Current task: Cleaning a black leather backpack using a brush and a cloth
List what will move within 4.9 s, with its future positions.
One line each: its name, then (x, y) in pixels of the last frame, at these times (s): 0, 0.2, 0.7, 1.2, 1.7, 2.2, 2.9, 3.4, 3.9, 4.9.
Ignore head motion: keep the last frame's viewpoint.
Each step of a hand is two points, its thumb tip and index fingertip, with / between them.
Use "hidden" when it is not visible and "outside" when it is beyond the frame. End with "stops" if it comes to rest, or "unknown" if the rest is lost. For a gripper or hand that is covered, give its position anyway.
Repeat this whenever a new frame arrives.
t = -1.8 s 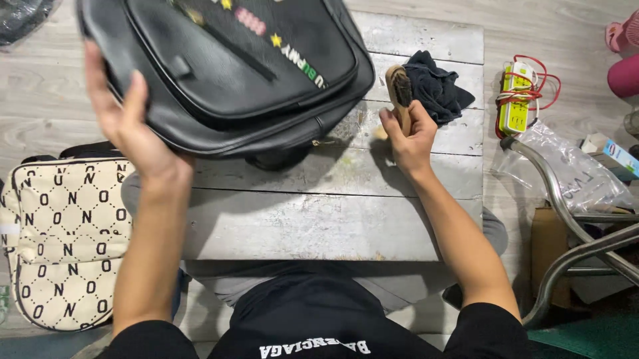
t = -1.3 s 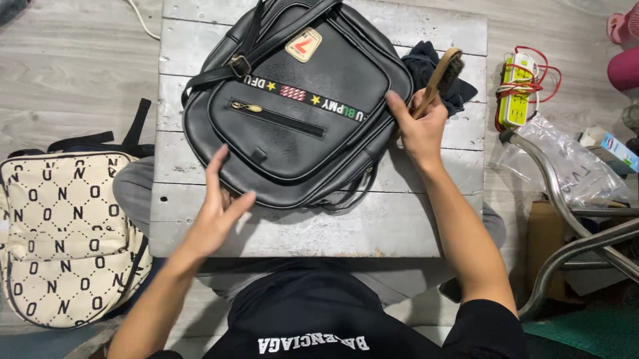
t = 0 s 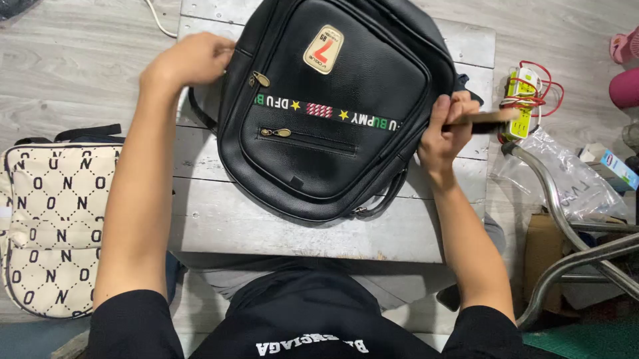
black leather backpack: (324, 110) (326, 110) (317, 98) (317, 90) stops
wooden-handled brush: (479, 120) (483, 117) (443, 81) (424, 79) (364, 117) (322, 167) (405, 91) (401, 95) (379, 110) (329, 153)
left hand: (232, 58)/(233, 57) (232, 87)/(236, 86) (232, 38)/(228, 62) (254, 43)/(236, 35) (268, 76)/(251, 36) (267, 79)/(253, 46) (255, 78)/(250, 47) stops
right hand: (445, 99)/(450, 116) (446, 97)/(450, 113) (419, 91)/(419, 100) (412, 89)/(421, 98) (379, 118)/(380, 111) (337, 171)/(325, 157) (407, 112)/(398, 90) (405, 116)/(391, 95) (381, 121)/(373, 105) (342, 159)/(330, 141)

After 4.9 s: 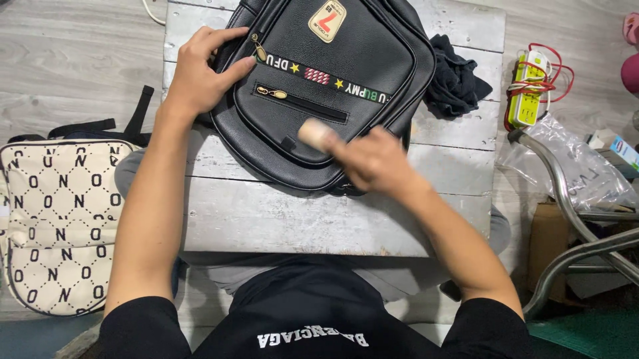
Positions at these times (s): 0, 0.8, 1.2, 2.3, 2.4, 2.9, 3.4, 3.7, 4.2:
wooden-handled brush: (329, 144) (390, 77) (383, 81) (391, 78) (336, 128) (327, 134) (306, 135) (373, 45) (370, 49)
right hand: (344, 150)/(331, 131) (390, 96)/(384, 72) (389, 93)/(382, 75) (389, 97)/(380, 75) (350, 139)/(337, 126) (341, 140)/(326, 123) (324, 136)/(306, 121) (375, 64)/(366, 38) (367, 69)/(360, 44)

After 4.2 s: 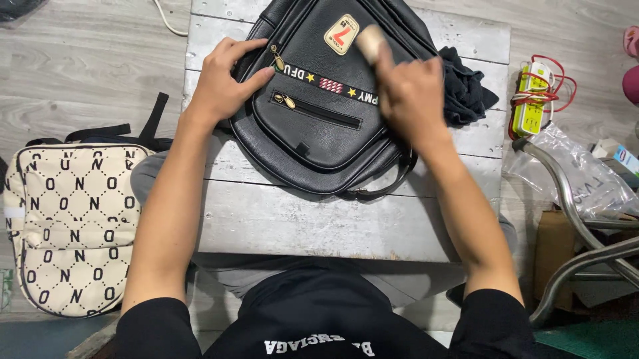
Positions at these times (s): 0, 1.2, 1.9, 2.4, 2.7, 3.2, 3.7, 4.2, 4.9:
wooden-handled brush: (379, 57) (372, 22) (342, 17) (300, 81) (305, 68) (280, 115) (322, 79) (312, 139) (319, 135)
left hand: (270, 74)/(264, 43) (272, 74)/(265, 43) (269, 76)/(265, 44) (257, 63)/(260, 49) (249, 61)/(253, 47) (245, 57)/(250, 45) stops
right hand: (375, 76)/(369, 53) (369, 44)/(359, 10) (334, 40)/(334, 7) (307, 92)/(293, 64) (309, 83)/(297, 66) (305, 125)/(277, 99) (318, 105)/(306, 76) (324, 147)/(309, 124) (326, 151)/(311, 122)

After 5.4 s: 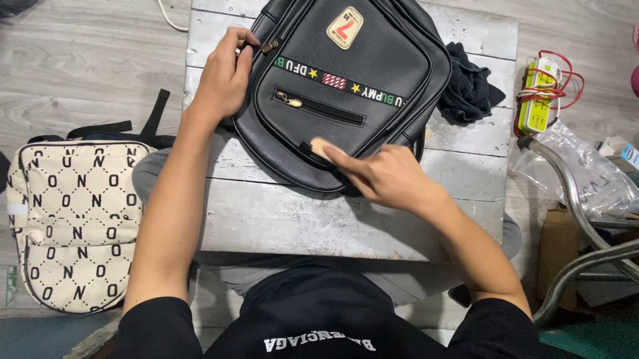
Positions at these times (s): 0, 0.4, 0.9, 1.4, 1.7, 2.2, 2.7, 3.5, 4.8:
wooden-handled brush: (335, 156) (345, 154) (396, 98) (402, 93) (394, 96) (353, 119) (327, 102) (309, 61) (342, 70)
right hand: (348, 161)/(334, 132) (365, 156)/(346, 140) (402, 119)/(391, 97) (408, 116)/(396, 100) (403, 116)/(388, 96) (366, 129)/(355, 106) (335, 116)/(328, 85) (312, 80)/(305, 50) (352, 79)/(345, 55)

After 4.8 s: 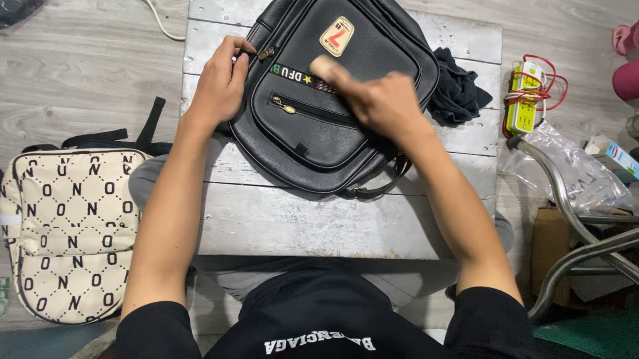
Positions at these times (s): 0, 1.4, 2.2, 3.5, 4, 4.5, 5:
wooden-handled brush: (335, 76) (417, 76) (378, 47) (332, 26) (312, 72) (426, 123) (442, 155)
right hand: (346, 84)/(338, 61) (418, 92)/(409, 72) (380, 61)/(373, 38) (333, 40)/(333, 9) (322, 85)/(307, 62) (434, 129)/(428, 134) (443, 160)/(449, 165)

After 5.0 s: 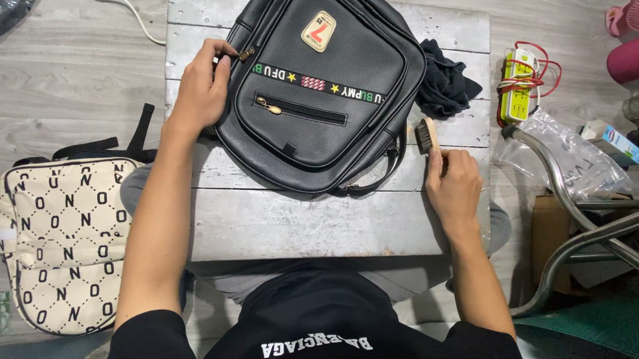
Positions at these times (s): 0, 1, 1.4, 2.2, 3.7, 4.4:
dark cloth: (445, 82) (399, 60) (312, 162) (333, 100) (264, 90) (239, 125)
left hand: (225, 62)/(232, 55) (233, 63)/(232, 53) (249, 76)/(231, 54) (248, 81)/(235, 57) (230, 65)/(235, 55) (229, 65)/(234, 53)
right hand: (434, 153)/(442, 157) (416, 64)/(413, 39) (306, 169)/(304, 151) (341, 95)/(331, 84) (274, 87)/(265, 73) (258, 131)/(247, 119)

